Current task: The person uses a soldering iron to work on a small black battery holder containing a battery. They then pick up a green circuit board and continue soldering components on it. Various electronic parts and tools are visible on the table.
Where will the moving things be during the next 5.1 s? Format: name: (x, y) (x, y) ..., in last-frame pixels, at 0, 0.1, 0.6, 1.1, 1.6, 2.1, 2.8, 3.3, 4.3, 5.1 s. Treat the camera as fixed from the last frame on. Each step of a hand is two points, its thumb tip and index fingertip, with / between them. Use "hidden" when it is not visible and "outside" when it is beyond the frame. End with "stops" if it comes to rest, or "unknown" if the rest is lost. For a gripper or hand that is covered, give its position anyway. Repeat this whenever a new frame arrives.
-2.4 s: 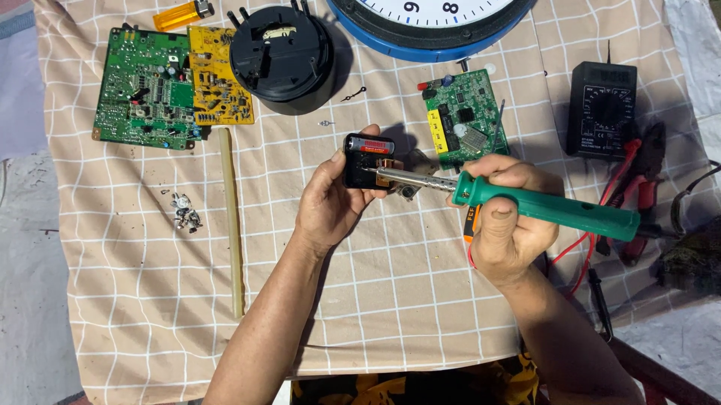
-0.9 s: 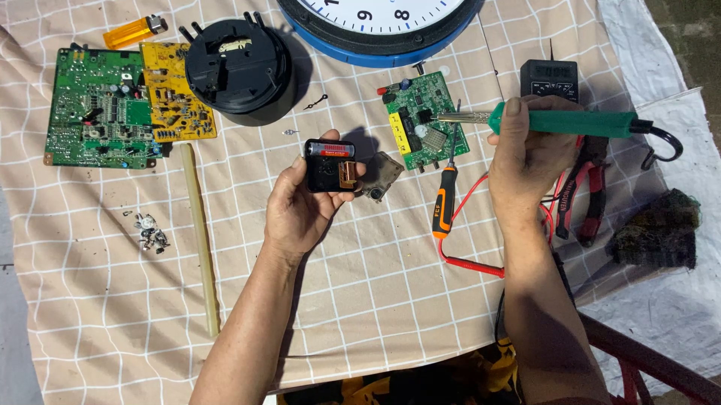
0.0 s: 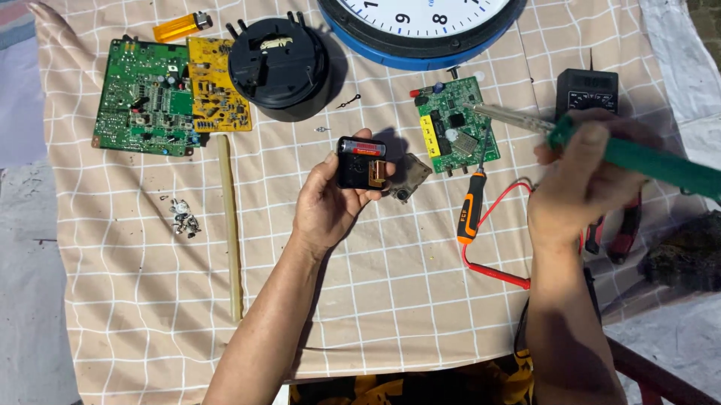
green-handled soldering iron: (597, 145) (592, 158) (533, 183) (521, 183) (519, 181) (519, 181) (620, 136) (584, 131) (577, 130) (593, 174)
right hand: (599, 129)/(601, 132) (593, 141)/(591, 149) (539, 177)/(541, 164) (522, 176)/(522, 162) (518, 173)/(514, 159) (520, 174)/(520, 165) (618, 115)/(617, 122) (572, 106)/(568, 116) (565, 109)/(571, 118) (618, 159)/(616, 167)

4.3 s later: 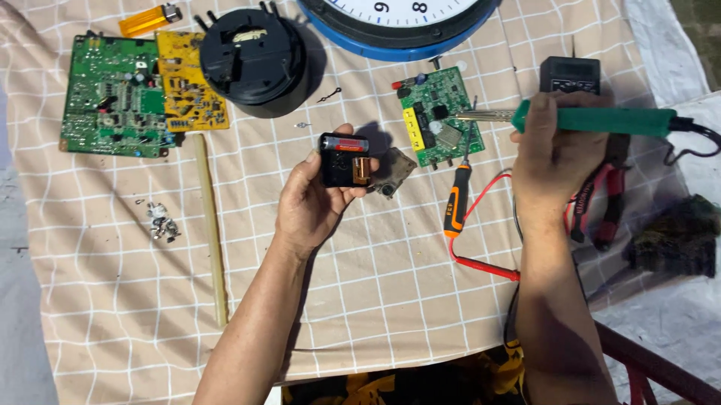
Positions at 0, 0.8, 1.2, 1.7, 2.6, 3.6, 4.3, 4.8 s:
green-handled soldering iron: (558, 118) (549, 166) (498, 181) (482, 181) (493, 178) (608, 107) (560, 82) (504, 105)
left hand: (317, 154)/(349, 131) (319, 153)/(351, 128) (319, 154)/(348, 128) (319, 154)/(349, 128) (322, 156)/(351, 128) (307, 155)/(343, 129) (303, 153)/(339, 126) (305, 153)/(336, 125)
right hand: (545, 97)/(551, 106) (597, 147)/(596, 156) (522, 180)/(526, 172) (504, 177)/(507, 168) (502, 176)/(502, 168) (534, 96)/(560, 97) (523, 97)/(551, 92) (525, 112)/(525, 113)

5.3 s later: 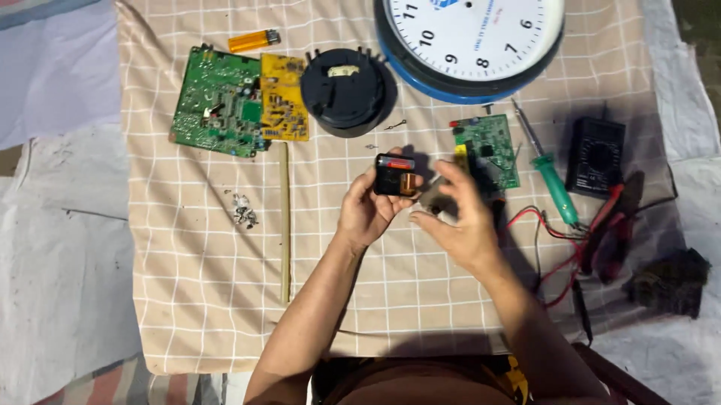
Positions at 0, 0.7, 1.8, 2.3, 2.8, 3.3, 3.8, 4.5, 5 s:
small black battery holder with battery: (395, 175) (401, 191) (393, 196) (388, 187) stops
small square green circuit board: (237, 111) (237, 111) (237, 111) (237, 111) (237, 111) (232, 127) (234, 128) (249, 177) (314, 213)
left hand: (371, 164)/(403, 159) (381, 182)/(406, 156) (337, 234)/(343, 220) (250, 200)/(247, 194) (237, 122)/(217, 125) (227, 137)/(213, 136) (227, 145)/(210, 140) (242, 207)/(226, 209) (300, 241)/(283, 235)
right hand: (407, 216)/(441, 162) (404, 223)/(413, 170) (394, 218)/(405, 179) (407, 245)/(416, 212) (440, 303)/(437, 280) (445, 298)/(446, 275) (440, 298)/(440, 276) (436, 299)/(434, 276) (495, 269)/(497, 256)

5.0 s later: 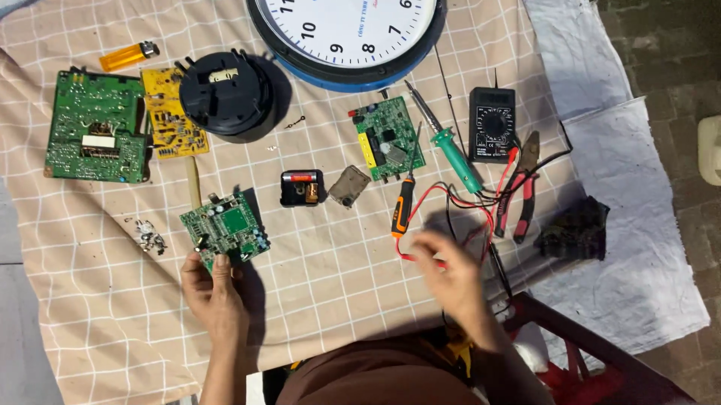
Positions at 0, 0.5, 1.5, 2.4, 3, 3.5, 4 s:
green-handled soldering iron: (445, 143) (445, 142) (427, 243) (404, 237) (406, 256) (415, 262) (319, 303)
small square green circuit board: (225, 228) (223, 235) (219, 242) stops
left hand: (220, 259)/(201, 256) (225, 257)/(195, 244) (227, 259)/(197, 245) (231, 257)/(201, 243) stops
right hand: (416, 251)/(416, 239) (459, 184)/(471, 167) (495, 244)/(507, 231) (450, 205)/(483, 168) (449, 257)/(505, 237) (436, 267)/(430, 246) (340, 327)/(339, 308)

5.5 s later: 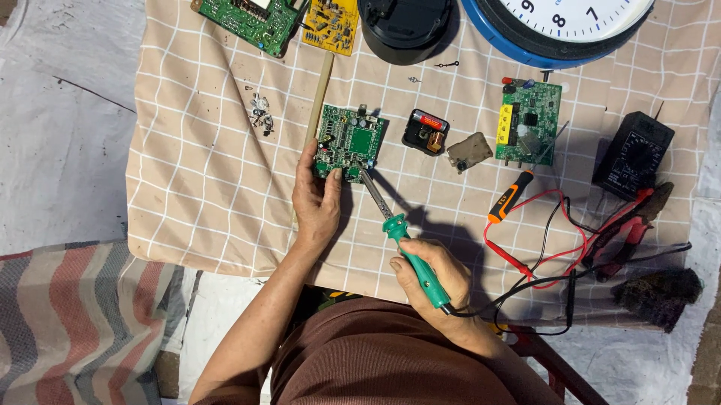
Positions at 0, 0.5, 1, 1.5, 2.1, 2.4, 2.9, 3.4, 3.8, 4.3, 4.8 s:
green-handled soldering iron: (399, 234) (402, 232) (402, 233) (404, 233) (404, 232) (404, 233) (404, 233) (456, 240) (476, 233) (474, 228) (472, 225)
right hand: (398, 267)/(405, 246) (398, 260)/(404, 242) (399, 259)/(405, 241) (401, 257)/(407, 241) (401, 258)/(407, 241) (401, 258)/(407, 242) (402, 260)/(409, 241) (456, 268)/(468, 257) (479, 258)/(488, 245) (474, 251)/(485, 239) (474, 247)/(484, 236)

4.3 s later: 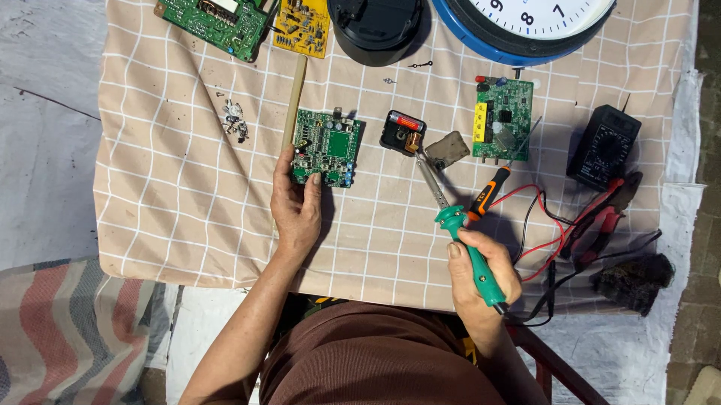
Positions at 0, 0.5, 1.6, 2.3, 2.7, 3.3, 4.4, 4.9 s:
green-handled soldering iron: (455, 226) (453, 223) (409, 242) (389, 237) stops
right hand: (457, 249)/(466, 236) (456, 245)/(466, 233) (412, 271)/(419, 256) (392, 266)/(395, 249) stops

